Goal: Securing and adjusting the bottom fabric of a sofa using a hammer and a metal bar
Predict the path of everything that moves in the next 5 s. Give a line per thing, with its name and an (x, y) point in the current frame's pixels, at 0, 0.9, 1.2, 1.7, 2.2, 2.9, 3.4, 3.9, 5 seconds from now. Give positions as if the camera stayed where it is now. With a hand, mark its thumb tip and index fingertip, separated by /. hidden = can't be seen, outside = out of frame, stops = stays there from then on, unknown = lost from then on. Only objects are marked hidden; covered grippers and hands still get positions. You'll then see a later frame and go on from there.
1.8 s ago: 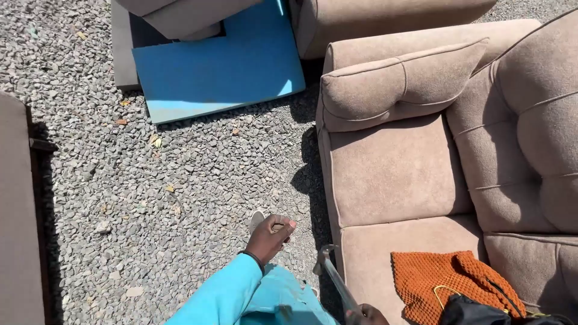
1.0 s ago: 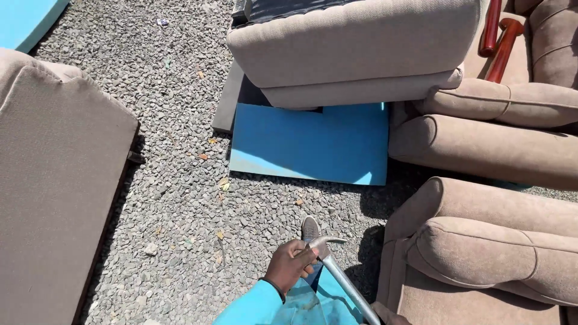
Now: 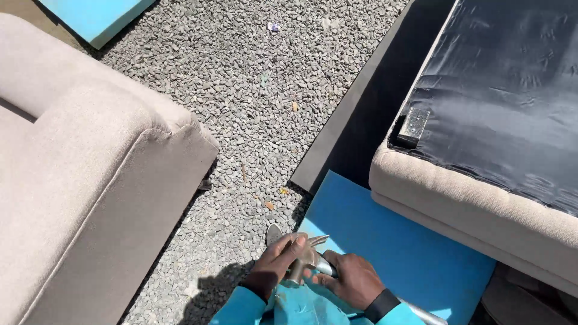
claw hammer with metal handle: (325, 266) outside outside outside outside outside outside outside outside
left hand: (301, 238)/(308, 234) outside outside outside outside outside outside outside outside
right hand: (309, 277)/(327, 274) outside outside outside outside outside outside outside outside

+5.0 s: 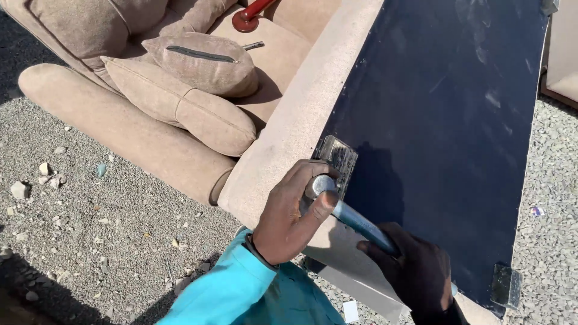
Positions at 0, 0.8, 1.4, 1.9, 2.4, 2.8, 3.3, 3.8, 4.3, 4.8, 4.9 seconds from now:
claw hammer with metal handle: (356, 221) (363, 154) (359, 150) (355, 135) (354, 165) (357, 163) (356, 184) (373, 131) (370, 135) (359, 136) (367, 121)
left hand: (335, 192)/(338, 173) (378, 100)/(373, 109) (349, 94)/(349, 108) (328, 75)/(334, 90) (357, 99)/(352, 112) (349, 88)/(347, 108) (370, 108)/(360, 115) (331, 77)/(332, 94) (349, 179)/(293, 105) (352, 193)/(297, 120) (348, 195)/(298, 116)
right hand: (363, 241)/(375, 235) (370, 187)/(372, 207) (370, 189)/(380, 208) (387, 176)/(394, 184) (366, 202)/(370, 223) (377, 210)/(377, 225) (374, 250)/(368, 247) (440, 176)/(429, 174) (365, 137)/(362, 159) (361, 144)/(365, 159) (370, 140)/(363, 126)

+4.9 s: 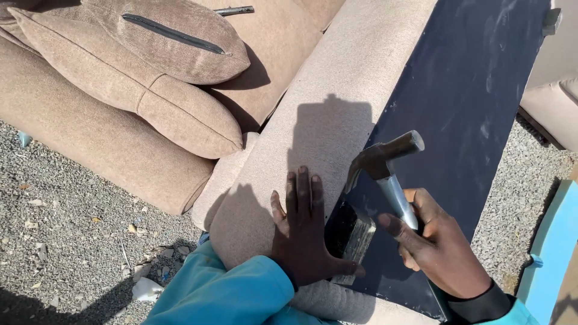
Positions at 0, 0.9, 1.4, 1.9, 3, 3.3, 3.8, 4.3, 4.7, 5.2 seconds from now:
claw hammer with metal handle: (397, 200) outside outside (426, 316) (377, 253) (364, 208) (505, 266) (369, 239) (366, 268) (480, 266)
left hand: (362, 274)/(317, 177) (314, 280)/(355, 210) (318, 278)/(357, 210) (314, 305)/(291, 222) (333, 266)/(285, 203) (329, 262)/(283, 202) (282, 227)/(280, 204) (332, 261)/(280, 204) (316, 272)/(275, 206) (314, 261)/(275, 198)
right hand: (399, 227)/(391, 203) outside outside outside (398, 283)/(409, 240) (387, 259)/(421, 233) (505, 292)/(543, 282) (372, 264)/(402, 246) (375, 321)/(414, 304) (484, 310)/(524, 308)

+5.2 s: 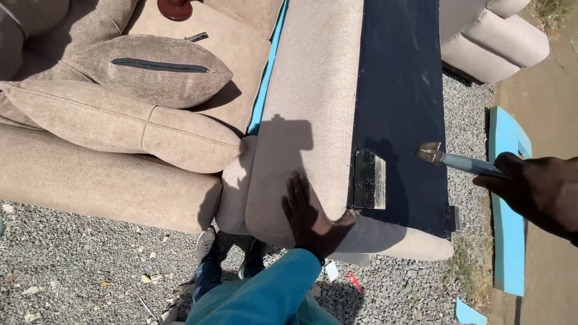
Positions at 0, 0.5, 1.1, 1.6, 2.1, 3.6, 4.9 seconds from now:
claw hammer with metal handle: (470, 164) (385, 193) (389, 181) (390, 183) (390, 183) (398, 192) (413, 172)
left hand: (349, 214)/(301, 175) (335, 175)/(337, 154) (378, 153)/(381, 170) (340, 141)/(343, 168) (359, 149)/(356, 174) (339, 167)/(339, 156) (354, 184)/(361, 159)
right hand: (484, 192)/(507, 180) (420, 205)/(444, 190) (399, 185)/(407, 186) (411, 194)/(425, 195) (410, 189)/(430, 197) (509, 182)/(493, 200) (542, 139)/(517, 171)

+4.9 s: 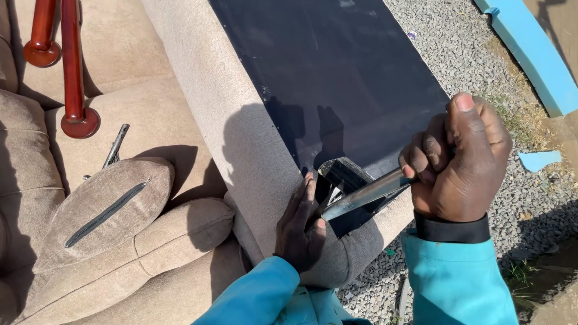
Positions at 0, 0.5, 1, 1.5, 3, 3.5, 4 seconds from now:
claw hammer with metal handle: (361, 197) (384, 172) (376, 161) (374, 194) (416, 209) outside hidden
black-painted wooden block foot: (350, 185) (350, 185) (359, 184) (358, 186) (396, 192) (441, 148) (409, 122)
left hand: (321, 227)/(315, 189) (378, 227)/(334, 179) (348, 175)/(340, 155) (335, 163)/(336, 158) (346, 183)/(340, 173) (430, 177)/(430, 137) (396, 121)/(387, 113)
right hand: (461, 109)/(457, 154) (441, 70)/(440, 97) (432, 43)/(424, 74) (453, 73)/(441, 113) outside/(536, 188) outside unknown

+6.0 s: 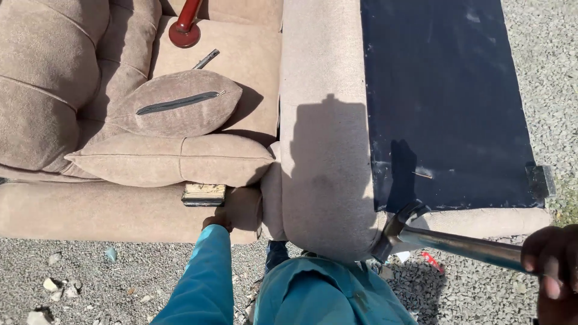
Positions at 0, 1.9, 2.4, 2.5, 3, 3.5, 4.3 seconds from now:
claw hammer with metal handle: (456, 246) outside (319, 276) (318, 268) (320, 243) (322, 306) outside
black-painted wooden block foot: (204, 194) (204, 197) (204, 197) (204, 197) (204, 197) (194, 245) outside
left hand: (233, 211)/(230, 218) (252, 231)/(252, 231) (213, 208)/(211, 210) (208, 208)/(207, 211) (221, 187)/(222, 209) (222, 225)/(228, 239) (279, 323)/(302, 322)
right hand: (569, 290)/outside outside (369, 239)/(363, 262) (366, 233)/(365, 258) (376, 209)/(374, 227) unknown

